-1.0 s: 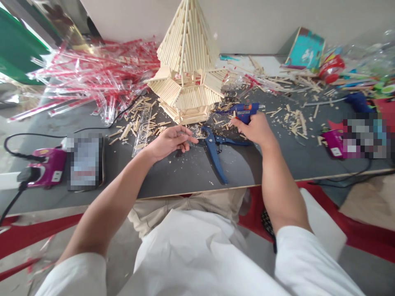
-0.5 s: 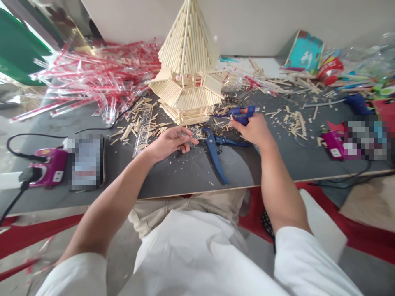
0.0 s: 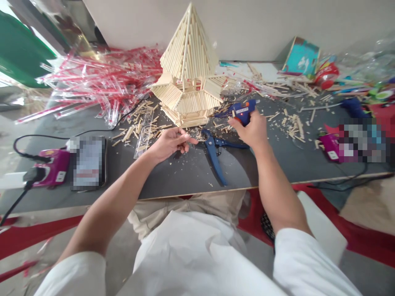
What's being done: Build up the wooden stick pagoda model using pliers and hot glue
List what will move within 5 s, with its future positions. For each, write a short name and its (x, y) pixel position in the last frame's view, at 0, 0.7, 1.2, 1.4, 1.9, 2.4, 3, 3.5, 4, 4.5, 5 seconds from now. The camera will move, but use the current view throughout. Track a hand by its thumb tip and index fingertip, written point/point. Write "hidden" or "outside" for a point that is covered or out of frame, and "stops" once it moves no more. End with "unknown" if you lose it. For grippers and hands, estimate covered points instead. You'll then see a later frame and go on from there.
short wooden stick piece: (196, 140) (195, 141) (195, 141) (195, 141) (195, 140) (195, 140) (196, 141) (195, 140) (188, 138) (195, 133) (205, 118)
right hand: (229, 119)/(238, 116) (235, 122)/(237, 111) (234, 124)/(235, 113) (235, 123)/(235, 111) (235, 123)/(235, 114) (234, 123)/(236, 118) (242, 121)/(252, 117) (198, 146)/(195, 140) (189, 142)/(188, 140) (197, 136)/(198, 133) (208, 121)/(206, 118)

